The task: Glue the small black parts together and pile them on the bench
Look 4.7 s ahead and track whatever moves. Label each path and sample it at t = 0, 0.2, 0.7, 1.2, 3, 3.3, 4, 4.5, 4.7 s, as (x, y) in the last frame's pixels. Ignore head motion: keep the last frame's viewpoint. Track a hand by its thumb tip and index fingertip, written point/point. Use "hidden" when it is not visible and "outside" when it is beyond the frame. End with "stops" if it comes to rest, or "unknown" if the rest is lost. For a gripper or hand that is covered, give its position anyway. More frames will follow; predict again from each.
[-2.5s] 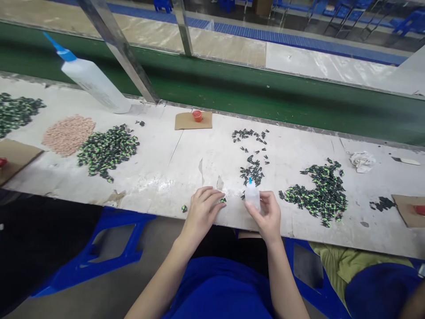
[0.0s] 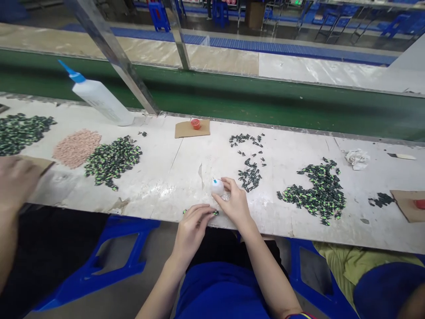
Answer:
small glue bottle with blue tip: (218, 187) (218, 188) (218, 188) (218, 188) (218, 188) (218, 188) (236, 193) (255, 207) (253, 206)
small black and green part: (216, 213) (211, 210) (222, 210) (234, 207) hidden hidden hidden hidden hidden
small black and green part: (185, 212) (185, 212) (185, 212) (185, 212) (185, 212) (185, 212) (210, 209) (226, 207) (227, 207)
tiny black piece: hidden hidden (241, 196) (236, 205) hidden hidden hidden hidden hidden
left hand: (211, 213)/(216, 211) (206, 213)/(209, 208) (219, 212)/(225, 207) (231, 211)/(235, 206) (230, 217)/(232, 209) (184, 210)/(186, 205) (211, 206)/(214, 207) (222, 210)/(225, 203) (223, 208)/(226, 202)
right hand: (213, 196)/(218, 178) (239, 192)/(235, 181) (241, 197)/(235, 199) (238, 206)/(234, 204) unknown

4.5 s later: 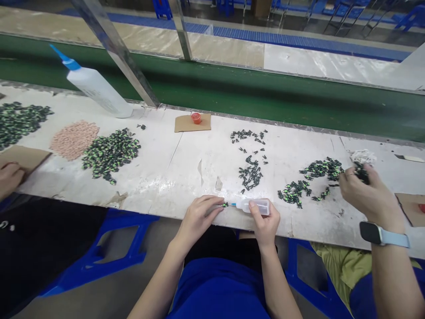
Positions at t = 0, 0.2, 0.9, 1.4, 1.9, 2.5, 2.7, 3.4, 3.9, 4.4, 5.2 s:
small glue bottle with blue tip: (254, 206) (252, 206) (251, 206) (255, 205) (219, 180) stops
small black and green part: (225, 205) (226, 205) (225, 204) (225, 204) (226, 204) (227, 203) (228, 202) (237, 205) (236, 215) (244, 211) (250, 215)
tiny black piece: hidden hidden hidden hidden hidden (241, 192) (240, 191) (239, 204) (237, 215) (245, 210) (250, 214)
left hand: (221, 207)/(225, 201) (222, 206)/(225, 200) (222, 206)/(224, 202) (222, 206)/(224, 203) (223, 206)/(227, 204) (225, 206)/(226, 203) (228, 205)/(229, 201) (235, 208)/(239, 204) (233, 209)/(237, 210) (241, 214)/(245, 210) (244, 216)/(255, 214)
right hand: (319, 177)/(307, 189) (249, 201)/(249, 210) (248, 200)/(248, 209) (255, 200)/(254, 206) (214, 187)/(221, 172) (241, 193)/(236, 195) (244, 195)/(235, 190) (240, 207)/(237, 206) (241, 218)/(237, 222) (246, 211)/(246, 209) (250, 218)/(249, 213)

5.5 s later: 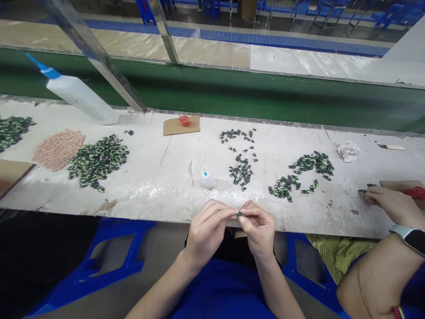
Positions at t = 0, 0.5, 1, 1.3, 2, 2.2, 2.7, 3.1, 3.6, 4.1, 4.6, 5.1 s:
small black and green part: (239, 214) (238, 212) (237, 210) (239, 208) (240, 204) (241, 204) (239, 200) (238, 202) hidden hidden hidden hidden
handful of black and green parts: hidden hidden hidden hidden hidden hidden hidden hidden hidden (110, 149) (120, 148) (159, 163)
left hand: (230, 212)/(242, 214) (231, 211)/(243, 211) (231, 207)/(242, 207) (233, 204)/(245, 205) (236, 204)/(248, 203) (233, 201)/(246, 201) (234, 197)/(248, 199) (232, 201)/(243, 200) (150, 176)/(146, 166) (129, 147)/(116, 142) (123, 145)/(122, 147) (162, 157)/(164, 160)
right hand: (238, 216)/(240, 214) (242, 213)/(238, 209) (239, 209)/(239, 200) (238, 208)/(244, 198) (243, 203)/(246, 193) (245, 205)/(244, 194) (239, 200)/(243, 192) (238, 204)/(243, 197) (296, 179)/(301, 175) (292, 189)/(294, 186) (294, 191)/(296, 188) (210, 192)/(225, 168)

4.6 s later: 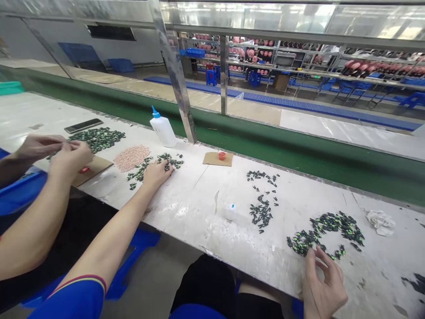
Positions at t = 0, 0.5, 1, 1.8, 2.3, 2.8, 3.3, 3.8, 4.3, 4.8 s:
small glue bottle with blue tip: (231, 212) (231, 212) (255, 230) (282, 247) (291, 259) (285, 260) (269, 260) stops
handful of black and green parts: (165, 167) (191, 186) (228, 221) (230, 221) (224, 218) stops
small black and green part: hidden hidden hidden hidden (239, 236) (240, 254) stops
left hand: (170, 165)/(167, 167) (197, 183)/(196, 185) (232, 218)/(232, 220) (239, 226)/(243, 221) (238, 238)/(248, 232) (239, 256)/(246, 252) (235, 251)/(241, 243) (236, 251)/(240, 245) stops
right hand: (312, 251)/(315, 248) (229, 227)/(247, 207) (246, 230)/(253, 223) (280, 253)/(281, 240) (289, 260)/(286, 250) (282, 259)/(279, 256) (266, 257)/(264, 260) (265, 255)/(264, 268) (266, 256)/(265, 268) (265, 254)/(268, 273)

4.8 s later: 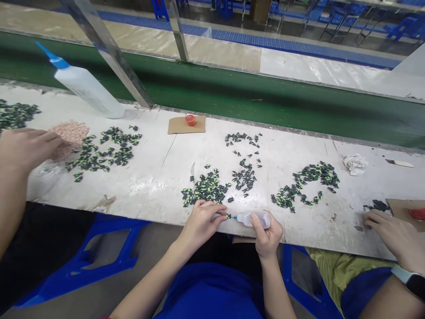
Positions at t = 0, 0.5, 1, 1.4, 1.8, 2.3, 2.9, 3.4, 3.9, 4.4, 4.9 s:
small glue bottle with blue tip: (254, 219) (278, 192) (275, 188) stops
small black and green part: (228, 216) (227, 216) (226, 214) (218, 208) (221, 205) (228, 208) (227, 211) (231, 214) (234, 218) (236, 217) (237, 224)
tiny black piece: hidden hidden hidden (242, 197) (240, 202) (231, 207) (229, 210) (233, 213) (235, 217) (237, 216) (238, 223)
left hand: (224, 215)/(228, 211) (226, 216)/(231, 212) (223, 214)/(226, 215) (215, 209)/(218, 208) (218, 207)/(222, 204) (223, 211)/(226, 209) (224, 212)/(229, 211) (229, 217)/(233, 214) (231, 220)/(236, 219) (229, 217)/(238, 218) (229, 222)/(242, 225)
right hand: (253, 214)/(256, 229) (267, 193)/(282, 194) (246, 199)/(251, 196) (244, 196)/(241, 198) (241, 203)/(237, 201) (233, 212)/(229, 203) (231, 215)/(226, 212) (234, 219)/(234, 210) (235, 221)/(236, 216) (236, 221)/(236, 211) (236, 226)/(241, 215)

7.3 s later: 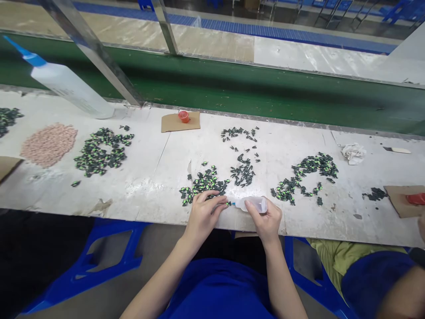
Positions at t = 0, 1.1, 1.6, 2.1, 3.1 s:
small glue bottle with blue tip: (252, 205) (256, 205) (268, 188) (262, 192) (262, 192)
left hand: (224, 202)/(227, 200) (223, 201)/(227, 201) (229, 177)/(231, 177) (230, 176)/(236, 176) (224, 203)/(230, 203)
right hand: (247, 201)/(249, 210) (252, 200)/(252, 204) (259, 191)/(276, 186) (254, 209)/(273, 204) (238, 210)/(234, 204)

